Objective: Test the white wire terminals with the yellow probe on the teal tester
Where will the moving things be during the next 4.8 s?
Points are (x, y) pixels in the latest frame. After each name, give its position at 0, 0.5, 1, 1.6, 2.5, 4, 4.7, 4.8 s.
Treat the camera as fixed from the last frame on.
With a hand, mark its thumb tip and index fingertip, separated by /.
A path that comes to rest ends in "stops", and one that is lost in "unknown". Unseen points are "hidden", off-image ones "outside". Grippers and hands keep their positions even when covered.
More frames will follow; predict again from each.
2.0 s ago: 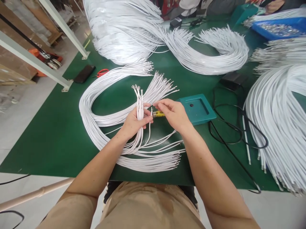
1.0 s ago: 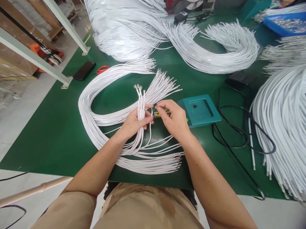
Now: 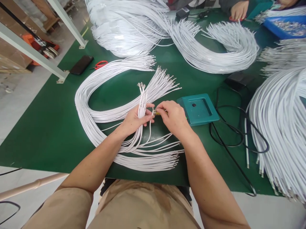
single white wire: hidden hidden hidden hidden (151, 109) (153, 121) (150, 117) (150, 117)
left hand: (154, 116)/(153, 106) (154, 117)/(152, 107) (153, 117)/(152, 108) (153, 118)/(151, 109) (152, 120)/(152, 114) (155, 119)/(147, 118) (152, 115)/(153, 106) (152, 115)/(153, 107)
right hand: (160, 109)/(157, 112) (169, 111)/(164, 114) (170, 109)/(165, 113) (180, 100)/(180, 93) (152, 116)/(154, 123) (153, 105)/(155, 115) (152, 109)/(152, 110) (153, 110)/(153, 112)

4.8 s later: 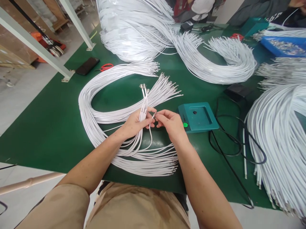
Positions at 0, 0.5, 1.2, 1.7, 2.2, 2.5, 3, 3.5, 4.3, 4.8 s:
left hand: (154, 120)/(155, 111) (153, 120)/(153, 112) (155, 122)/(153, 114) (156, 122)/(153, 114) (152, 120)/(150, 116) (151, 122)/(152, 115) (155, 123)/(148, 118) (156, 122)/(148, 119) (153, 118)/(154, 109) (155, 120)/(154, 112)
right hand: (156, 115)/(155, 117) (156, 115)/(155, 119) (171, 116)/(166, 119) (182, 108)/(184, 100) (141, 138)/(144, 141) (151, 127)/(152, 135) (153, 116)/(153, 119) (157, 108)/(155, 117) (155, 115)/(152, 117) (169, 116)/(165, 115)

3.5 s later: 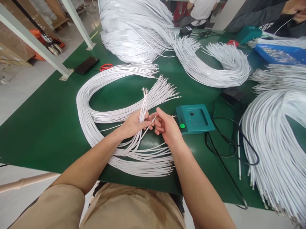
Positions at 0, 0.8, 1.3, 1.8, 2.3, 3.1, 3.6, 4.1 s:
left hand: (153, 122)/(146, 119) (151, 119)/(153, 110) (153, 120)/(152, 112) (152, 122)/(152, 114) (152, 121)/(151, 115) (150, 121)/(150, 115) (148, 114)/(142, 114) (152, 121)/(143, 116)
right hand: (155, 109)/(153, 117) (153, 115)/(150, 118) (167, 117)/(162, 115) (166, 117)/(163, 116) (179, 109)/(181, 101) (151, 118)/(150, 124) (147, 120)/(149, 127) (149, 114)/(150, 117)

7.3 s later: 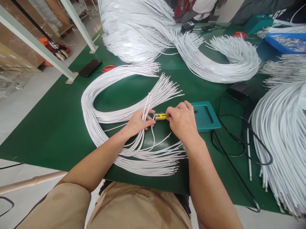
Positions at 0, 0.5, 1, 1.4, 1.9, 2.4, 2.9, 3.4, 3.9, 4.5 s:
single white wire: hidden hidden hidden hidden (153, 116) (151, 122) (153, 116) (156, 118) (152, 117) (152, 120)
left hand: (156, 122)/(155, 113) (156, 122)/(155, 115) (152, 120)/(152, 114) (152, 119)/(153, 114) (153, 119)/(151, 113) (154, 122)/(146, 117) (154, 119)/(146, 116) (156, 122)/(147, 119) (154, 120)/(154, 107) (154, 121)/(155, 110)
right hand: (173, 115)/(168, 118) (182, 108)/(183, 101) (138, 134)/(142, 136) (145, 128)/(146, 134) (153, 117)/(154, 122) (155, 111)/(158, 114) (157, 111)/(159, 116) (159, 106)/(156, 115) (156, 112)/(155, 115) (170, 114)/(166, 114)

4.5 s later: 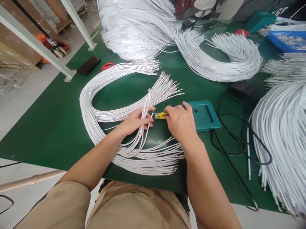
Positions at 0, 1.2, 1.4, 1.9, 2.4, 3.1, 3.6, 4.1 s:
left hand: (153, 120)/(155, 109) (157, 123)/(151, 112) (157, 124)/(151, 113) (156, 122)/(150, 112) (155, 121)/(149, 111) (156, 120)/(149, 111) (155, 120)/(153, 109) (154, 120)/(155, 111)
right hand: (170, 113)/(165, 113) (164, 109)/(157, 110) (158, 110)/(157, 113) (159, 113)/(157, 114) (161, 110)/(158, 112) (161, 109)/(157, 108) (161, 106)/(155, 116) (158, 115)/(155, 118)

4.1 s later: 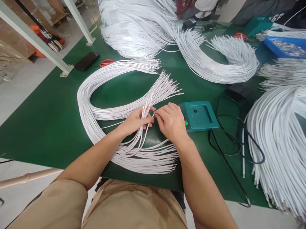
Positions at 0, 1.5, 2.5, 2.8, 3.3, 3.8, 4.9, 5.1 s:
left hand: (154, 119)/(155, 110) (152, 120)/(151, 111) (153, 119)/(151, 113) (155, 122)/(149, 118) (154, 116)/(147, 115) (154, 117)/(148, 115) (154, 117)/(155, 105) (156, 119)/(157, 109)
right hand: (158, 114)/(156, 117) (158, 117)/(155, 116) (152, 114)/(154, 116) (154, 111)/(156, 115) (156, 110)/(154, 114) (155, 110)/(155, 112) (156, 112)/(154, 111) (157, 114)/(155, 118)

